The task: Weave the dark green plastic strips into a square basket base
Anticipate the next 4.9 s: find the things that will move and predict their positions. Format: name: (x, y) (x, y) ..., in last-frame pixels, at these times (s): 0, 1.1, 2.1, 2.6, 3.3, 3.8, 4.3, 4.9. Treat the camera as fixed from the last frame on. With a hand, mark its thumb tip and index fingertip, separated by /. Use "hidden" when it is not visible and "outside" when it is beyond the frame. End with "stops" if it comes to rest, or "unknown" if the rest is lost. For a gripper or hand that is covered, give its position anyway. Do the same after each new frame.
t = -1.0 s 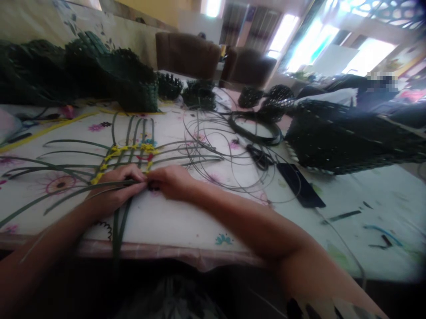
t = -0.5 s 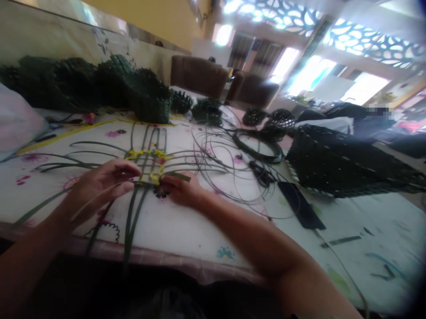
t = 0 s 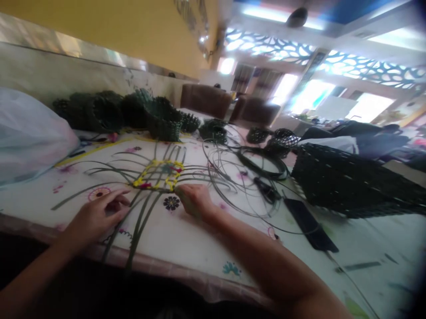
woven green strip base with yellow clips: (160, 175) (175, 181) (188, 175) (184, 174) (178, 173) stops
long dark green plastic strip: (143, 191) (141, 206) (156, 191) (150, 188) (142, 184) (142, 183) (145, 183) (152, 195)
left hand: (128, 206)/(129, 192) (163, 175)/(167, 171) unknown
right hand: (179, 193)/(179, 199) (168, 209)/(169, 208) (166, 199)/(168, 188) unknown

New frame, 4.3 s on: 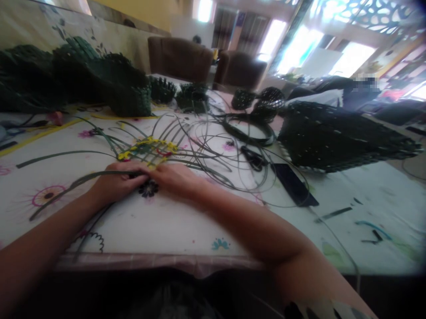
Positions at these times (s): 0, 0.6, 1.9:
long dark green plastic strip: (108, 173) (121, 185) (140, 174)
right hand: (158, 177)/(145, 173) (160, 175)/(151, 174) (192, 165)/(188, 163)

